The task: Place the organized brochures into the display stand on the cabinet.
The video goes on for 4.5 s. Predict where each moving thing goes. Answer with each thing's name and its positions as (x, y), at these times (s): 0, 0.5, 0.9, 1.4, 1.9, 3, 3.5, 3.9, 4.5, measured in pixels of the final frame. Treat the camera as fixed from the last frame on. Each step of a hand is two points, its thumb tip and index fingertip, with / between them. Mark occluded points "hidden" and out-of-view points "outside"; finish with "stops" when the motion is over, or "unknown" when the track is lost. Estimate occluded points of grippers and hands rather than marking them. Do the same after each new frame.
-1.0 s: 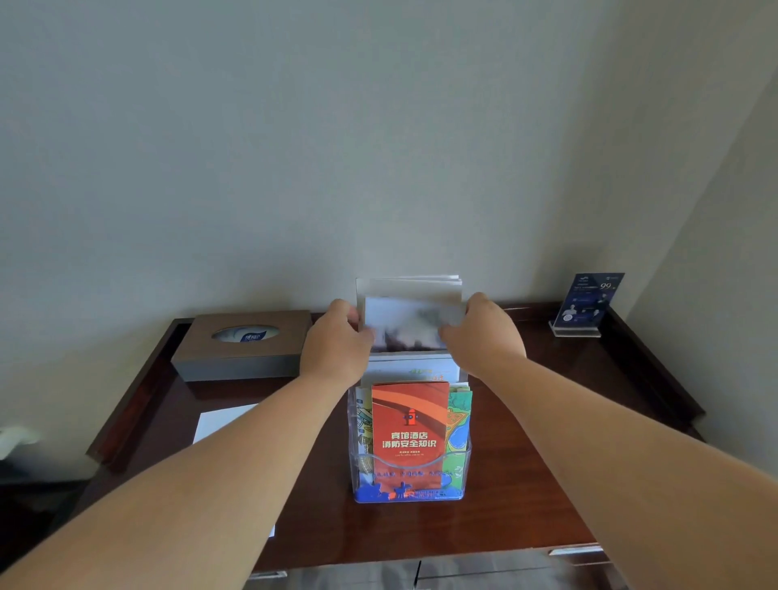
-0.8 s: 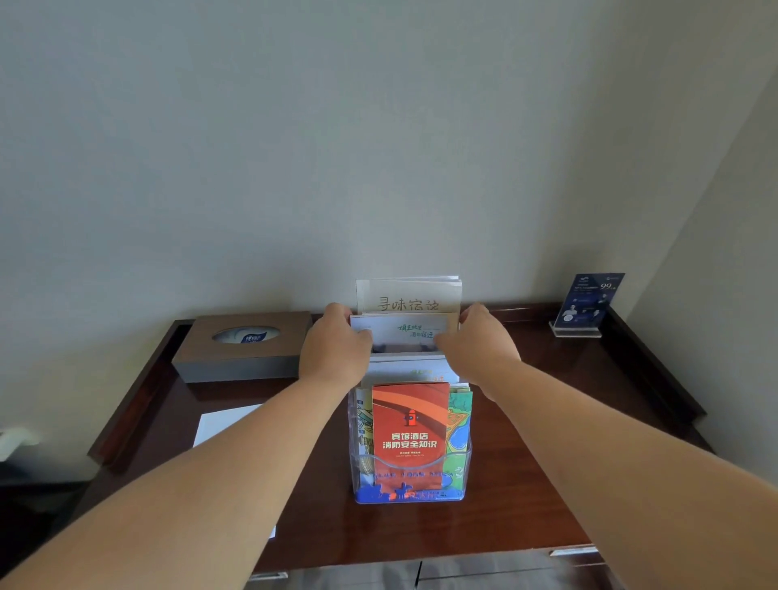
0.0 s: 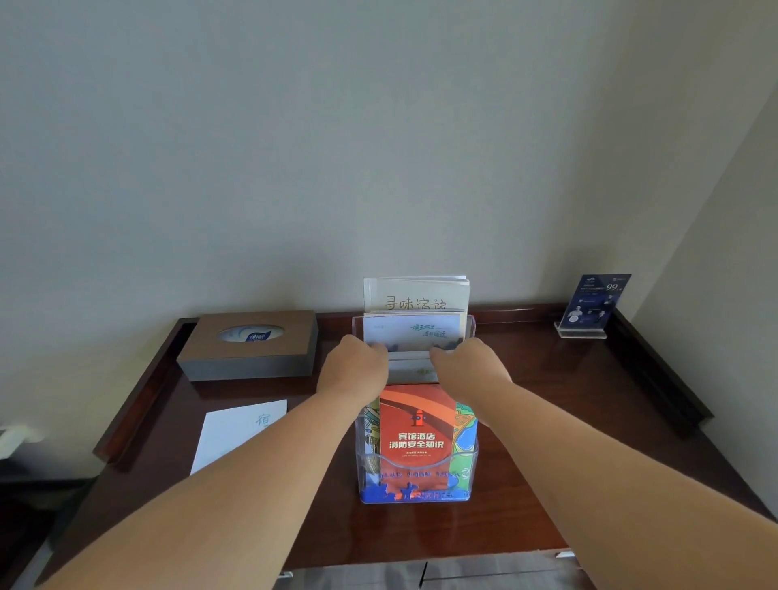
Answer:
white illustrated brochures: (233, 439) (233, 439) (233, 439) (212, 477) (215, 453) (418, 236) (420, 281) (417, 299) (415, 300)
left hand: (373, 339)/(368, 358) (377, 340)/(374, 368) (308, 318)/(307, 351) (206, 449)/(195, 466) (198, 429)/(193, 435) (366, 246)/(376, 233) (358, 301)/(365, 279) (355, 309)/(359, 311) (342, 309)/(342, 327)
right hand: (437, 347)/(451, 362) (441, 348)/(449, 373) (397, 311)/(414, 308) (256, 445)/(271, 450) (254, 434)/(260, 441) (460, 246)/(457, 240) (473, 292)/(468, 276) (461, 299)/(458, 290) (472, 306)/(478, 291)

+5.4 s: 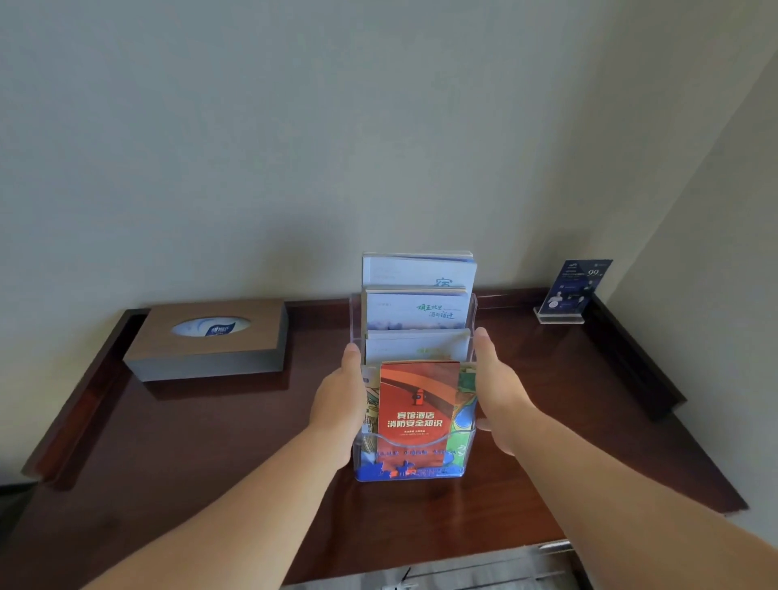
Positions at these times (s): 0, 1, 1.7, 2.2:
pale blue landscape brochure: (417, 311) (406, 242) (405, 230) (403, 232)
white illustrated brochures: (418, 274) (407, 211) (409, 199) (409, 199)
clear acrylic brochure display stand: (415, 395) (414, 308) (412, 294) (413, 294)
left hand: (347, 344)/(370, 385) (360, 261)/(370, 291) (364, 250)/(385, 278) (366, 254)/(370, 280)
right hand: (481, 329)/(449, 366) (455, 251)/(434, 283) (448, 236)/(434, 268) (457, 250)/(448, 271)

